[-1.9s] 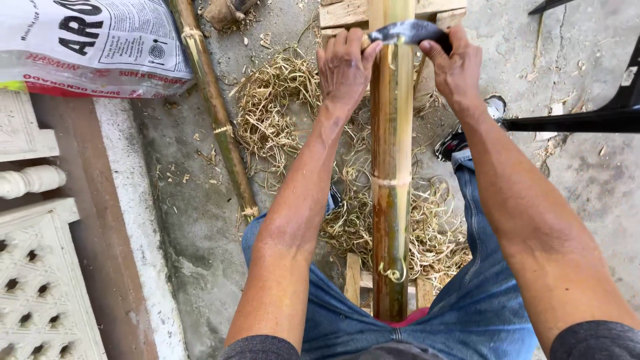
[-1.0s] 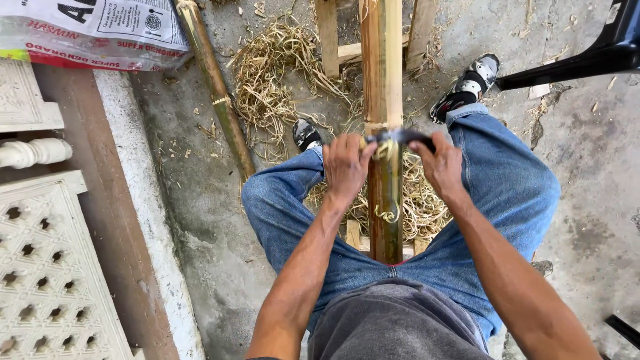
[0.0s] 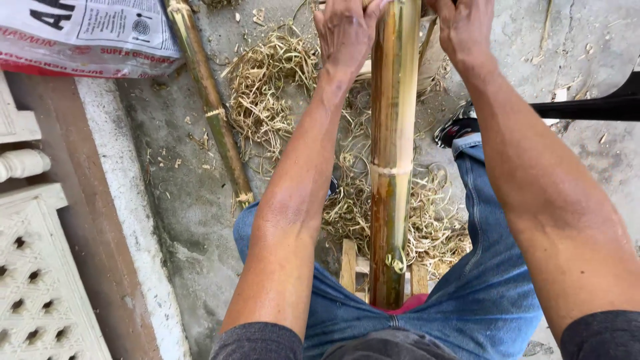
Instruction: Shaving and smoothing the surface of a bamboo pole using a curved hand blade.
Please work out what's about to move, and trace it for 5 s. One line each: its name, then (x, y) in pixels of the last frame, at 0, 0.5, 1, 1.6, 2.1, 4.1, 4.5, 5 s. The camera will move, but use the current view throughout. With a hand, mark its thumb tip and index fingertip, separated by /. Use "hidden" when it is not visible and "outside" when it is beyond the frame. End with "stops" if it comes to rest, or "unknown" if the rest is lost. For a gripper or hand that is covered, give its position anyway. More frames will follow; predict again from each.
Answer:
curved blade with wooden handle: (403, 129) (409, 116) (407, 194) (395, 84) hidden hidden (393, 103) (399, 163)
left hand: outside/(365, 6) (387, 125)/(370, 129) (384, 201)/(371, 205) (372, 97)/(358, 98) (376, 23)/(363, 26) (368, 14)/(360, 17) (367, 110)/(356, 113) (373, 173)/(362, 171)

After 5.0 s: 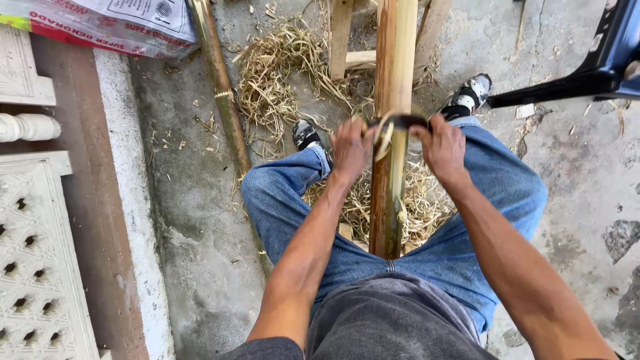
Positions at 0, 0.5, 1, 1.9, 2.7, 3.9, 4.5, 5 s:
curved blade with wooden handle: (400, 121) (396, 116) (403, 145) (408, 160) (400, 129) (396, 130) (395, 173) (374, 123)
left hand: (376, 132)/(365, 132) (374, 127)/(364, 130) (385, 154)/(372, 156) (384, 172)/(375, 166) (378, 139)/(367, 130) (373, 143)/(365, 136) (377, 181)/(368, 173) (358, 161)/(343, 160)
right hand: (411, 128)/(429, 134) (410, 122)/(422, 123) (419, 150)/(432, 152) (422, 165)/(429, 165) (418, 137)/(430, 136) (415, 139)/(421, 135) (417, 180)/(418, 178) (481, 114)/(479, 111)

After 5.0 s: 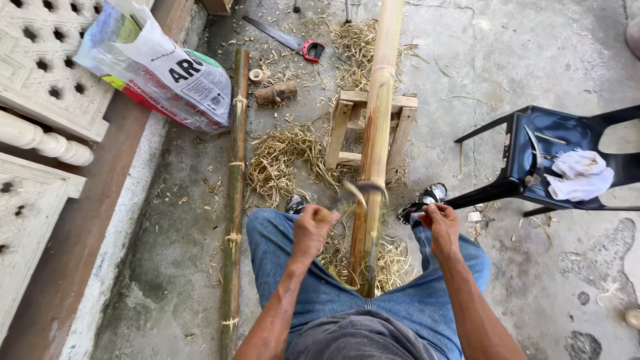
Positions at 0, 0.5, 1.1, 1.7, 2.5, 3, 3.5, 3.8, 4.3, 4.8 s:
curved blade with wooden handle: (352, 191) (316, 221) (321, 225) (314, 179) (370, 149) (380, 96) (376, 139) (376, 161) (375, 190) (372, 182)
left hand: (339, 216)/(328, 217) (328, 229)/(315, 229) (330, 232)/(319, 234) (313, 214)/(305, 215) (348, 158)/(340, 169) (370, 96)/(360, 102) (364, 141)/(352, 146) (365, 165)/(352, 168) (360, 200)/(350, 206) (358, 183)/(348, 188)
right hand: (428, 206)/(428, 205) (351, 240)/(379, 240) (352, 236)/(371, 232) (352, 234)/(382, 232) (423, 159)/(430, 155) (392, 97)/(396, 97) (385, 142)/(395, 148) (385, 164)/(395, 169) (386, 192)/(396, 197) (386, 184)/(389, 187)

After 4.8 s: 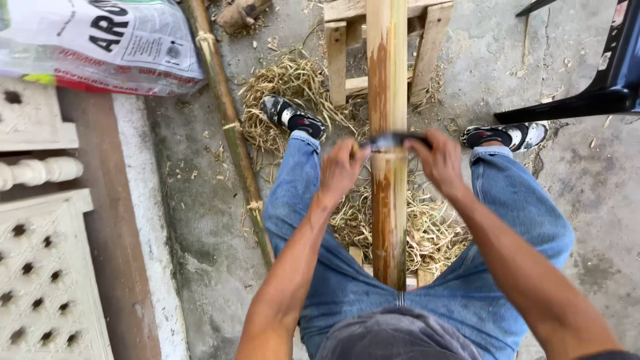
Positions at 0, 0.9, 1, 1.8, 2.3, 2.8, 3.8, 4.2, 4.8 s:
curved blade with wooden handle: (388, 141) (394, 76) (395, 91) (393, 180) (385, 106) (386, 113) (387, 128) (386, 191) (393, 105)
left hand: (368, 149)/(355, 157) (377, 88)/(361, 87) (378, 103)/(362, 100) (376, 193)/(364, 192) (369, 117)/(357, 122) (369, 7)/(354, 12) (373, 142)/(358, 138) (373, 199)/(360, 197) (376, 119)/(362, 117)
right hand: (409, 140)/(414, 141) (408, 80)/(427, 86) (409, 96)/(429, 100) (413, 180)/(422, 184) (404, 104)/(403, 103) (410, 7)/(410, 12) (401, 134)/(412, 134) (402, 192)/(410, 196) (402, 114)/(411, 109)

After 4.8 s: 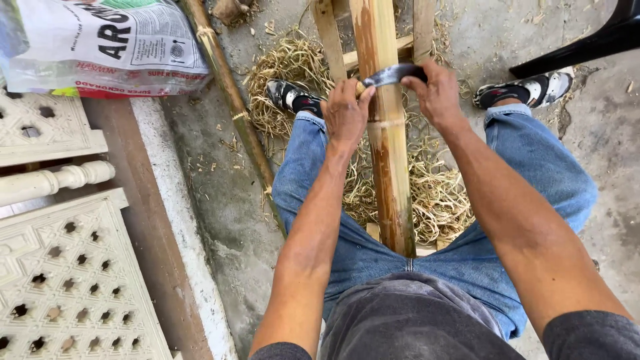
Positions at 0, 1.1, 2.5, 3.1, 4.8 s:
curved blade with wooden handle: (390, 74) (393, 112) hidden (388, 76) hidden
left hand: (373, 92)/(358, 91) (377, 129)/(364, 126) unknown
right hand: (401, 82)/(411, 76) (410, 117)/(413, 114) outside (402, 82)/(424, 81) outside

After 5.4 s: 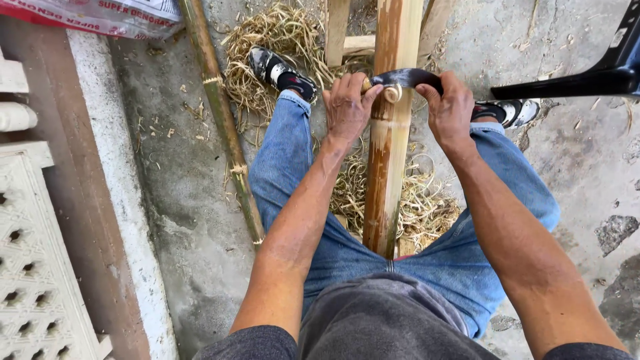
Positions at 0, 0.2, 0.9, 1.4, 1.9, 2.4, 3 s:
curved blade with wooden handle: (400, 77) (398, 99) (394, 151) (397, 126) (383, 209) (398, 113) (380, 187)
left hand: (383, 88)/(367, 82) (381, 111)/(366, 104) (376, 152)/(365, 150) (379, 135)/(366, 135) (367, 209)/(353, 205) (380, 126)/(367, 120) (365, 192)/(354, 193)
right hand: (417, 84)/(434, 86) (415, 106)/(436, 110) (417, 156)/(421, 162) (413, 132)/(434, 138) (401, 217)/(414, 222) (418, 120)/(437, 123) (409, 197)/(415, 198)

